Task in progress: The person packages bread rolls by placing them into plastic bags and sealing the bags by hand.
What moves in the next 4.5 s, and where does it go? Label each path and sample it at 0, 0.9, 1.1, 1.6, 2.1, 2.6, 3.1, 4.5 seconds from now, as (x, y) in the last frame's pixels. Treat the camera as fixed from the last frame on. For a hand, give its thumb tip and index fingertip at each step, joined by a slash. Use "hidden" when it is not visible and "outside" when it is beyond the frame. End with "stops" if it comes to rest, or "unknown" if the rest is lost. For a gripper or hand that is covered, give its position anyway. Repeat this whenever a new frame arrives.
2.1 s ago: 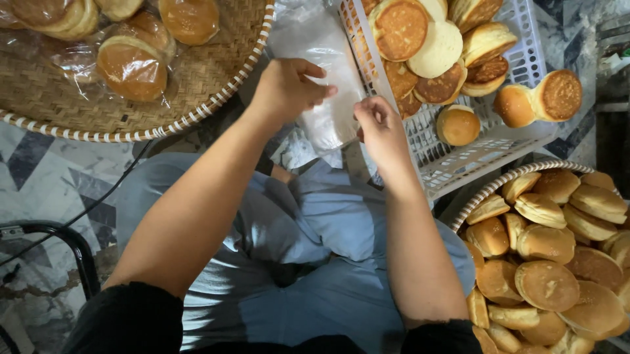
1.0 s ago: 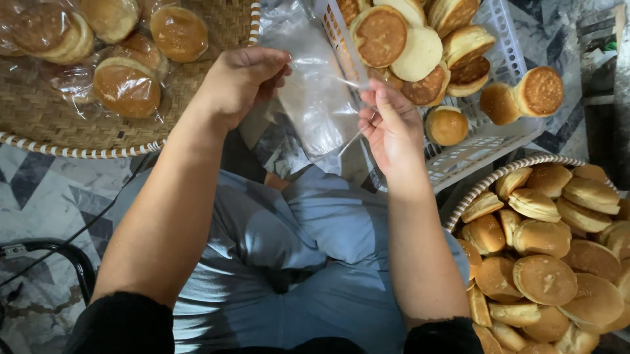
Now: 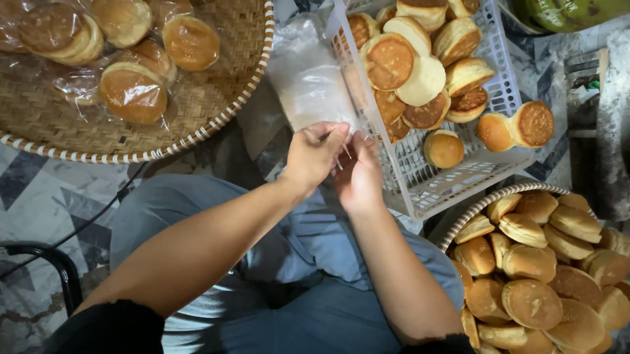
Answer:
small golden bread roll: (444, 148) (444, 148) (444, 148) (442, 147) (446, 131) (361, 131) (364, 128) hidden
clear plastic bag: (342, 149) (343, 129) (343, 126) (339, 107) (336, 107) (345, 97) (364, 111) hidden
left hand: (344, 126)/(347, 134) (335, 128)/(325, 120) (322, 125)/(327, 126) (309, 108)/(324, 101) (307, 121)/(321, 113) (328, 125)/(350, 100) (336, 126)/(357, 96) (272, 59)/(254, 36)
right hand: (361, 136)/(357, 139) (365, 130)/(375, 139) (359, 143)/(369, 141) (449, 143)/(457, 140) (440, 132)/(463, 118) (378, 119)/(357, 119) (372, 115)/(375, 107) (332, 163)/(339, 160)

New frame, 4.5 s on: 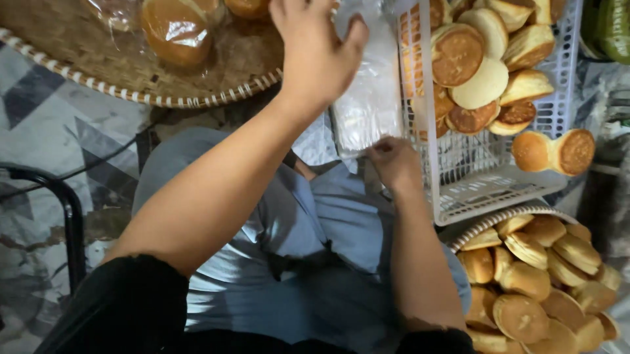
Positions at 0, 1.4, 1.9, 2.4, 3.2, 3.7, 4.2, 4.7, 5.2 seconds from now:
two-piece browned bread roll: (554, 151) (554, 151) (554, 151) (554, 151) (554, 151) (554, 151) (554, 151) (554, 151) (581, 161)
clear plastic bag: hidden (409, 138) (373, 149) (329, 147) (349, 120) (392, 144) (397, 135) (420, 123) (432, 119)
clear plastic bag: hidden hidden hidden (332, 175) (375, 184) stops
left hand: (354, 24)/outside (370, 103)/(354, 99) (336, 130)/(319, 129) (317, 141)/(311, 139) (343, 81)/(341, 77) (384, 164)/(386, 130) (386, 151)/(384, 124) (404, 107)/(416, 102) (398, 102)/(419, 96)
right hand: (368, 150)/(375, 148) (470, 137)/(462, 140) (437, 138)/(450, 137) (344, 168)/(346, 154) (358, 155)/(365, 154) (387, 146)/(379, 138) (386, 148)/(407, 152) (441, 128)/(450, 125) (545, 175)/(585, 155)

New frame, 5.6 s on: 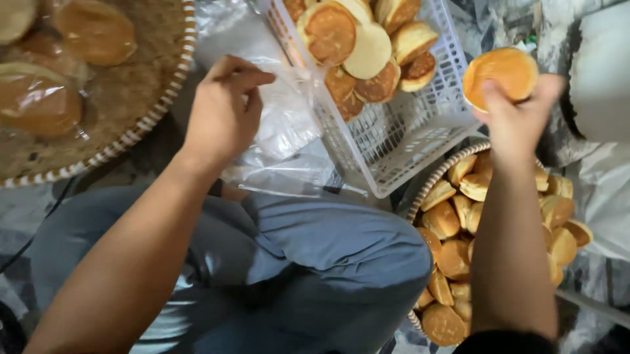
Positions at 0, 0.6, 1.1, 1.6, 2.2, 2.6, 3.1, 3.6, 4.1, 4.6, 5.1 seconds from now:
two-piece browned bread roll: (500, 80) (300, 142) (316, 120) (316, 97) hidden hidden hidden hidden hidden hidden hidden
clear plastic bag: (290, 88) (295, 77) (316, 69) (316, 65) hidden hidden hidden hidden hidden hidden hidden
clear plastic bag: hidden hidden hidden hidden hidden (269, 136) (276, 144) (289, 143) (276, 142) (265, 117) (288, 129)
left hand: (253, 91)/(270, 78) (271, 117)/(287, 90) (288, 126)/(309, 90) (292, 129)/(306, 85) (149, 42)/(149, 67) (205, 56)/(179, 32) (279, 120)/(271, 99) (281, 131)/(257, 130) (276, 114)/(235, 118) (234, 70)/(226, 89) (284, 135)/(273, 129)
right hand: (489, 89)/(518, 77) (315, 122)/(292, 115) (326, 103)/(327, 89) (328, 113)/(325, 89) (288, 144)/(286, 134) (265, 158)/(271, 153) (295, 121)/(294, 115) (307, 110)/(313, 114) (283, 126)/(290, 117) (300, 141)/(301, 138) (298, 125)/(303, 103)

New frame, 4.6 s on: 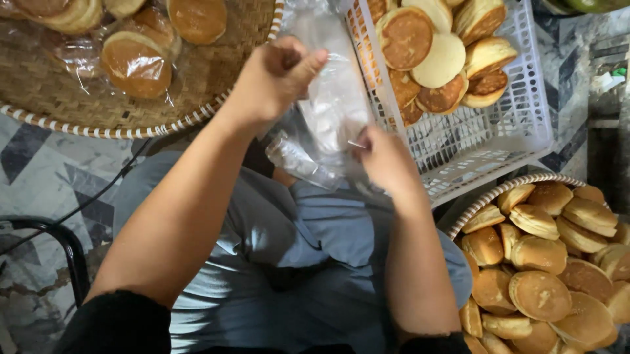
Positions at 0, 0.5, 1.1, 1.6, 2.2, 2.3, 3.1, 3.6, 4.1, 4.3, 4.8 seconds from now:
bread roll with toasted orange top: (405, 38) (405, 38) (405, 38) (405, 38) (436, 42) (451, 59) (377, 113) (391, 88) (323, 50) hidden hidden
clear plastic bag: (335, 108) (358, 122) (348, 115) (351, 95) (352, 67) (350, 63) (373, 60) (392, 78) (327, 69) hidden hidden
clear plastic bag: hidden hidden hidden hidden hidden hidden hidden hidden hidden (335, 122) (354, 112)
left hand: (323, 58)/(310, 75) (353, 128)/(343, 120) (336, 99)/(338, 89) (325, 75)/(327, 67) (313, 72)/(333, 58) (313, 74)/(331, 66) (347, 107)/(375, 76) (361, 127)/(380, 96) (302, 42)/(292, 49) (241, 9)/(226, 27) (345, 95)/(335, 104)
right hand: (359, 137)/(361, 135) (370, 120)/(378, 99) (364, 112)/(374, 111) (390, 106)/(397, 82) (442, 48)/(449, 34) (468, 70)/(474, 53) (404, 98)/(389, 90) (415, 99)/(421, 79) (379, 106)/(386, 88) (338, 153)/(335, 117) (377, 103)/(374, 112)

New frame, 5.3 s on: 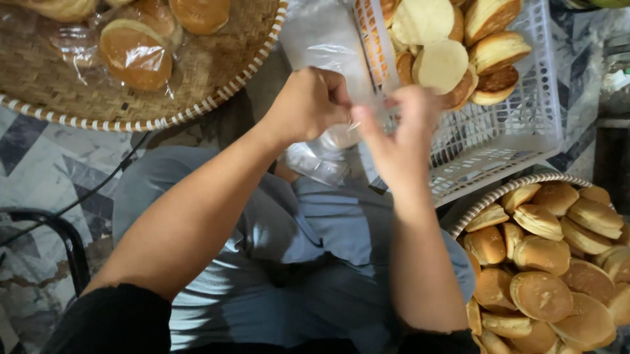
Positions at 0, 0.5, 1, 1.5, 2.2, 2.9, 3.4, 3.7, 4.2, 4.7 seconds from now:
bread roll with pale cream face: (441, 66) (441, 66) (441, 66) (432, 80) (436, 95) (377, 123) (385, 113) (394, 100) (410, 73) (310, 52)
clear plastic bag: (359, 123) (361, 110) (362, 84) (367, 75) (365, 71) (386, 74) (391, 82) (394, 81) (412, 74) (318, 55)
left hand: (353, 115)/(336, 109) (356, 115)/(332, 110) (314, 86)/(335, 91) (315, 91)/(336, 87) (316, 90)/(341, 65) (351, 114)/(381, 83) (357, 111)/(387, 85) (360, 110)/(381, 88) (387, 127)/(416, 105) unknown
right hand: (369, 104)/(396, 100) (370, 105)/(384, 93) (408, 74)/(438, 25) (445, 28)/(446, 50) (427, 103)/(455, 86) (395, 110)/(379, 108) (398, 100)/(407, 87) (403, 105)/(406, 97) (406, 95)/(419, 82) (328, 151)/(340, 129)

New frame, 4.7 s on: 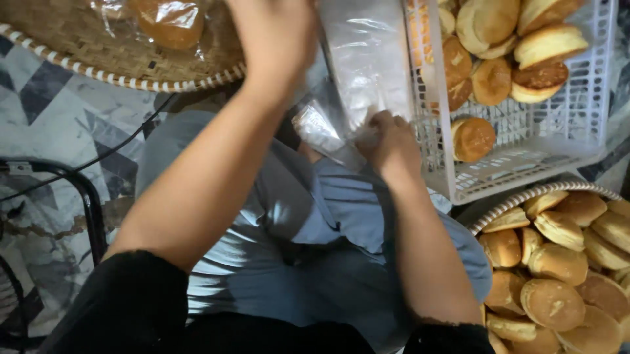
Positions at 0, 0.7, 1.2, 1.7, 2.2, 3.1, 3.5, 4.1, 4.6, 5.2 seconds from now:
bread roll with pale cream face: (357, 39) (232, 1) stops
thick golden bread roll: (472, 139) (472, 139) (472, 139) (472, 139) (472, 139) (479, 125) (398, 141) (423, 99) (432, 100) (443, 65)
clear plastic bag: (362, 44) (234, 4) stops
clear plastic bag: (369, 113) (415, 99) (413, 114) (397, 116) (416, 94) (397, 63) (423, 59) (437, 57) (441, 70) (445, 51)
right hand: (359, 144)/(375, 123) (433, 125)/(417, 122) (435, 108)/(464, 115) (413, 108)/(423, 114) (433, 110)/(445, 117) (470, 133)/(479, 120) (435, 127)/(403, 101) (441, 95)/(466, 63) (441, 96)/(468, 72) (429, 103)/(461, 82)

